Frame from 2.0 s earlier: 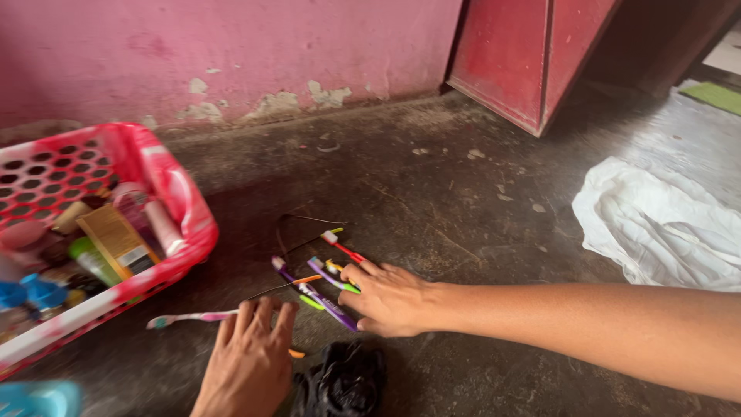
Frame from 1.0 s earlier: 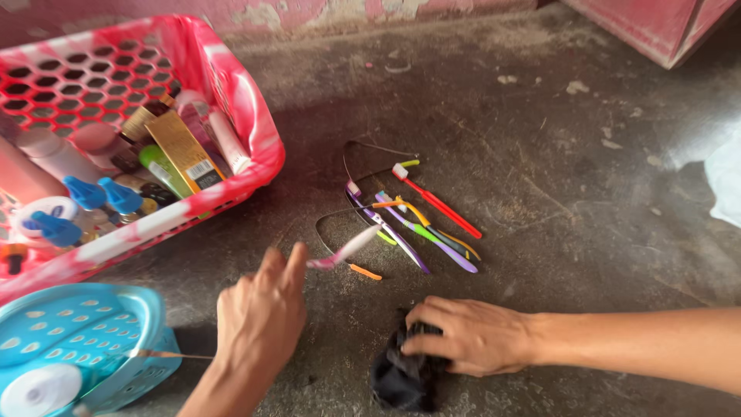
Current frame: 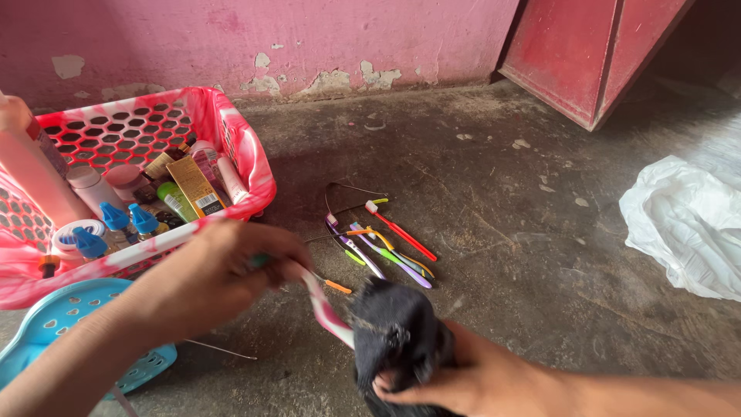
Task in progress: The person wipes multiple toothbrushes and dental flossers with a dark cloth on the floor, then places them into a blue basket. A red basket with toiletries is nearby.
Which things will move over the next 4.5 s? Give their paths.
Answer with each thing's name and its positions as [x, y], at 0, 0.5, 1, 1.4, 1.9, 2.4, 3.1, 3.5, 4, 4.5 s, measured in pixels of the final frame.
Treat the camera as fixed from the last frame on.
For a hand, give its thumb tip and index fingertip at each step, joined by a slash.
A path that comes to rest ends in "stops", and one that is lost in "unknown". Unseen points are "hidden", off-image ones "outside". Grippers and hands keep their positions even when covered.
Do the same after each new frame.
dark cloth: [397, 342] [375, 368] [370, 241] [264, 283] [363, 350] [369, 267] [373, 279] [359, 232] [377, 331] [342, 349]
pink and white toothbrush: [324, 310] [302, 260] [239, 272] [336, 359] [265, 332] [334, 306] [315, 310] [319, 268] [163, 366] [101, 261]
left hand: [294, 278]/[301, 277] [288, 248]/[343, 254] [206, 258]/[246, 266] [270, 278]/[287, 265] [271, 273]/[287, 267] [327, 325]/[347, 300] [308, 318]/[330, 306] [314, 278]/[311, 275] [261, 305]/[275, 282] [16, 228]/[13, 144]
right hand: [390, 398]/[373, 357] [402, 404]/[378, 345] [354, 193]/[339, 191] [236, 312]/[241, 274] [356, 328]/[357, 318] [350, 213]/[353, 213] [365, 245]/[348, 234] [344, 225]/[348, 210] [364, 290]/[348, 303] [367, 386]/[338, 339]

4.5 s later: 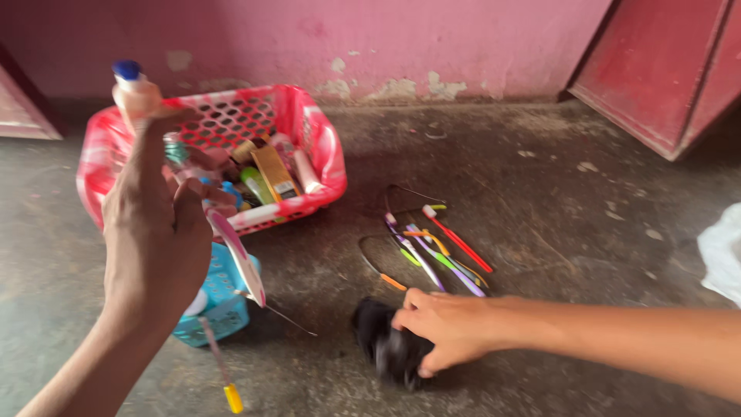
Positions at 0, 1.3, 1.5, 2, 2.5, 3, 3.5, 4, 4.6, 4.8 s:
dark cloth: [391, 342] [398, 347] [398, 347] [398, 347] [375, 354] [433, 305] [419, 310] [417, 323] [407, 364] [430, 380]
pink and white toothbrush: [222, 226] [192, 277] stops
metal tongue cleaner with orange tips: [368, 253] [368, 253] [368, 253] [368, 253] [355, 227] [391, 262] [378, 242] [363, 261] [342, 290] [358, 302]
left hand: [184, 190]/[194, 124] [294, 251]/[308, 238] [366, 270]/[381, 263] [380, 294]/[397, 279] [358, 239]/[364, 214] [408, 274]/[407, 277] [365, 211]/[371, 224] [340, 228]/[351, 236] [333, 226]/[344, 213] [359, 237]/[378, 245]
right hand: [424, 375]/[398, 328] [431, 290]/[421, 271] [453, 272]/[444, 259] [456, 289]/[448, 278] [414, 384]/[384, 370] [456, 304]/[466, 279] [448, 304]/[420, 250] [447, 327]/[420, 276] [439, 372]/[409, 310] [460, 375]/[422, 323]

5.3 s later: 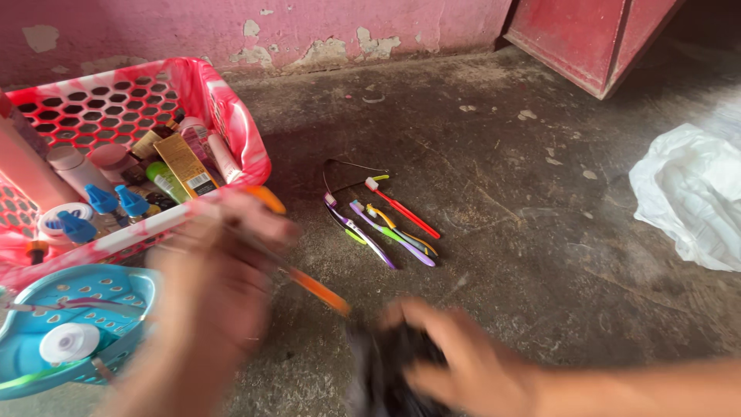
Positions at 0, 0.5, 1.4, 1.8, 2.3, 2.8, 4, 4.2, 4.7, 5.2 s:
dark cloth: [388, 371] [348, 240] [386, 350] [337, 275] [358, 192] [395, 328] [407, 330] stops
metal tongue cleaner with orange tips: [272, 257] [257, 271] [228, 296] [258, 251] [196, 228] [111, 196] [193, 329] stops
left hand: [207, 202]/[237, 212] [346, 288]/[350, 281] [194, 224]/[199, 227] [239, 221]/[247, 206] [343, 274]/[351, 289] [106, 199]/[143, 227] [129, 278]/[114, 269] [230, 268]/[227, 249] [345, 301]/[353, 251] [352, 295]/[362, 250]
right hand: [407, 378]/[386, 338] [373, 287]/[328, 230] [372, 335]/[363, 308] [299, 315]/[308, 279] [375, 288]/[348, 223] [422, 361]/[393, 310] [353, 304]/[330, 263] [375, 278]/[359, 244] [441, 238]/[432, 210] [421, 254]/[418, 234]

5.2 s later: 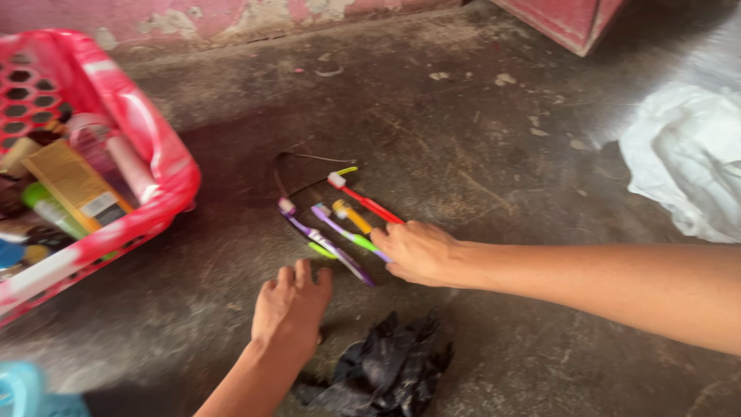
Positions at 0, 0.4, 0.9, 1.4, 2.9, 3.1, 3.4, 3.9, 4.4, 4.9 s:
dark cloth: [384, 371] [384, 371] [384, 371] [349, 333] outside [218, 336] [201, 262] [200, 256] [258, 381] outside
lavender and green toothbrush: [359, 240] [366, 228] [231, 346] [258, 360] [132, 301] [226, 213] [265, 260] [315, 321] [332, 416] [113, 288]
left hand: [311, 334]/[320, 272] [340, 322]/[298, 276] [189, 302]/[188, 279] [226, 346]/[260, 307] outside [157, 304]/[180, 305] [224, 326]/[229, 333] [148, 276]/[141, 237] [54, 316]/[136, 291] outside
right hand: [395, 267]/[390, 242] [403, 259]/[409, 256] [352, 389]/[359, 339] [376, 383]/[351, 336] outside outside [56, 284]/[113, 242] [94, 377]/[135, 257] outside outside

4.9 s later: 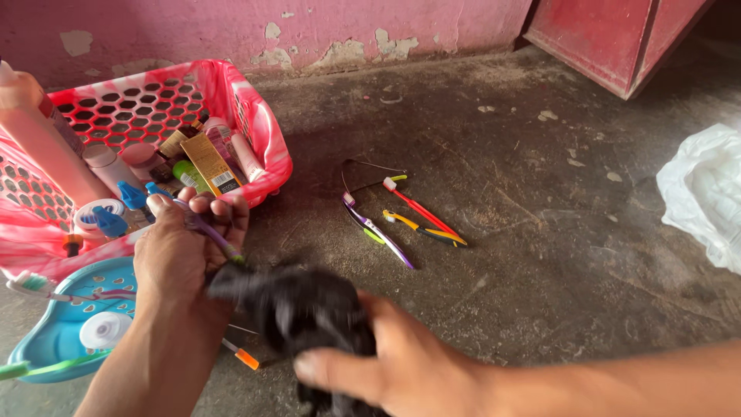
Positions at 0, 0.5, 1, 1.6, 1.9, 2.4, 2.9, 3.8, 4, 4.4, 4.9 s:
dark cloth: [310, 322] [298, 317] [367, 365] [379, 265] [409, 329] [407, 318] [407, 318] [407, 318] [407, 318] [392, 323] [422, 313]
lavender and green toothbrush: [226, 249] [348, 377] [296, 322] [364, 353] [259, 283] [144, 278] [161, 282] stops
dark purple and white toothbrush: [376, 231] [376, 231] [376, 231] [376, 231] [376, 231] [376, 231] [376, 231] [376, 231] [376, 231] [376, 231] [401, 189]
left hand: [155, 192]/[191, 189] [215, 223]/[257, 231] [196, 257]/[258, 265] [332, 243]/[378, 260] [215, 213]/[210, 181] [41, 218]/[25, 201] [87, 266]/[77, 245] [368, 295]/[376, 247] [356, 297]/[373, 253] [368, 274]/[394, 234] [378, 259]/[374, 245]
right hand: [305, 369]/[298, 344] [281, 314]/[289, 269] [362, 367]/[359, 332] [362, 256]/[367, 237] [375, 316]/[375, 294] [278, 279]/[280, 265] [313, 281]/[317, 270] [431, 235]/[430, 227] [423, 244]/[424, 237] [402, 344]/[383, 304] [436, 312]/[423, 293]

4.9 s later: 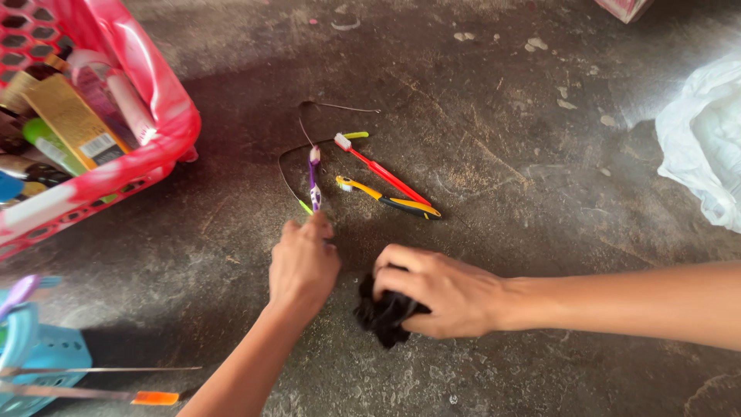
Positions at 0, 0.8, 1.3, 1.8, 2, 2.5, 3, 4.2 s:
dark cloth: [388, 310] [271, 283] [182, 362] [259, 400] [264, 346] [351, 263] [355, 382] outside
dark purple and white toothbrush: [315, 197] hidden hidden hidden hidden hidden outside outside
left hand: [328, 248]/[323, 229] [201, 390]/[206, 383] [91, 342]/[139, 394] [199, 345]/[230, 375] [225, 387]/[245, 362] [299, 369]/[309, 334] [154, 269]/[182, 300] outside/[76, 261]
right hand: [405, 325]/[387, 300] [242, 321]/[194, 296] [151, 409]/[111, 376] outside/[198, 387] [261, 384]/[244, 347] [357, 275]/[356, 256] outside/[339, 377] outside

